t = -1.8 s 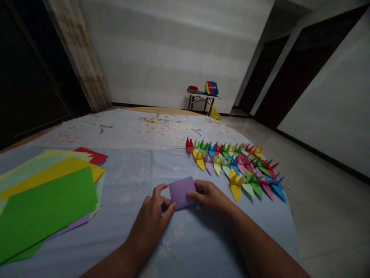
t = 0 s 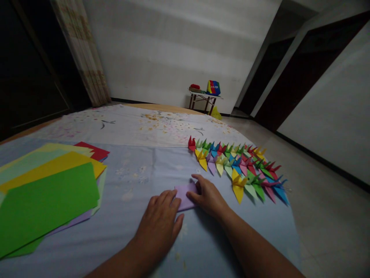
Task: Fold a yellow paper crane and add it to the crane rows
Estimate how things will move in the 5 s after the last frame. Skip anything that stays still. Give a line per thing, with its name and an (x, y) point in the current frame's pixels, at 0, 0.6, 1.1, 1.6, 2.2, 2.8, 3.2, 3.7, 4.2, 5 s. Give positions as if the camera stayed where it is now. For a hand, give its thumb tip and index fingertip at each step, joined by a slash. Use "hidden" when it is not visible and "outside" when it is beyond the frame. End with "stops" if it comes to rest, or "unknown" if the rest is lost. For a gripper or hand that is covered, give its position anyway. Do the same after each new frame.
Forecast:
left hand: (180, 216)/(182, 202) (179, 204)/(180, 200) (180, 208)/(180, 201) (180, 207)/(180, 200) (180, 207)/(180, 200) (180, 210)/(180, 201) (176, 212)/(179, 201) (178, 213)/(176, 184) (174, 213)/(182, 191) (181, 217)/(185, 210)
right hand: (189, 194)/(191, 176) (190, 194)/(193, 176) (190, 194)/(193, 176) (187, 203)/(194, 177) (189, 202)/(196, 178) (202, 203)/(205, 182) (210, 199)/(208, 184) (186, 209)/(188, 177) (191, 197)/(191, 197) (198, 208)/(192, 208)

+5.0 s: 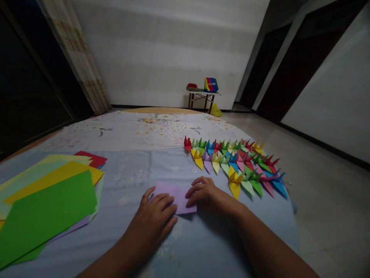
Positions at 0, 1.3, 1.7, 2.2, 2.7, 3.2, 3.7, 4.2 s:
left hand: (176, 218)/(180, 211) (179, 224)/(184, 207) (179, 223)/(184, 205) (179, 222)/(184, 205) (181, 221)/(184, 204) (181, 218)/(185, 204) (182, 222)/(189, 203) (183, 223)/(189, 203)
right hand: (193, 208)/(187, 208) (187, 193)/(185, 189) (187, 192)/(185, 189) (188, 191)/(185, 190) (188, 192)/(187, 186) (190, 193)/(193, 179) (196, 190)/(196, 179) (189, 194)/(190, 179)

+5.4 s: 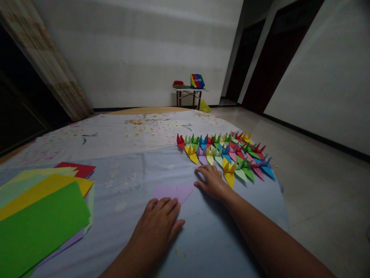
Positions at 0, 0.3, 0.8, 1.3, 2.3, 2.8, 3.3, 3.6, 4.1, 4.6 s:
left hand: (180, 221)/(182, 208) (181, 214)/(183, 206) (182, 212)/(181, 203) (173, 201)/(175, 200) (172, 205)/(175, 198) (171, 207)/(175, 202) (171, 213)/(176, 210) (171, 214)/(177, 207) (173, 216)/(181, 204) (174, 217)/(182, 205)
right hand: (196, 183)/(194, 171) (193, 182)/(189, 176) (187, 202)/(183, 186) (182, 193)/(181, 172) (181, 186)/(177, 183) (194, 214)/(186, 205) (187, 194)/(190, 194) (178, 191)/(184, 190) (178, 189)/(182, 185) (183, 187)/(189, 186)

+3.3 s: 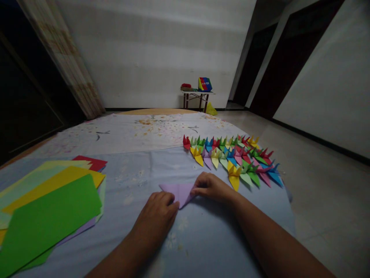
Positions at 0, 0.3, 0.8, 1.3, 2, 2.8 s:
left hand: (176, 210)/(180, 208) (176, 211)/(182, 205) (177, 213)/(185, 203) (178, 214)/(186, 204) (176, 214)/(185, 204) (177, 215)/(189, 201)
right hand: (192, 194)/(194, 193) (183, 190)/(188, 189) (183, 188)/(187, 185) (188, 187)/(193, 186) (186, 186)/(192, 187) (191, 187)/(194, 184)

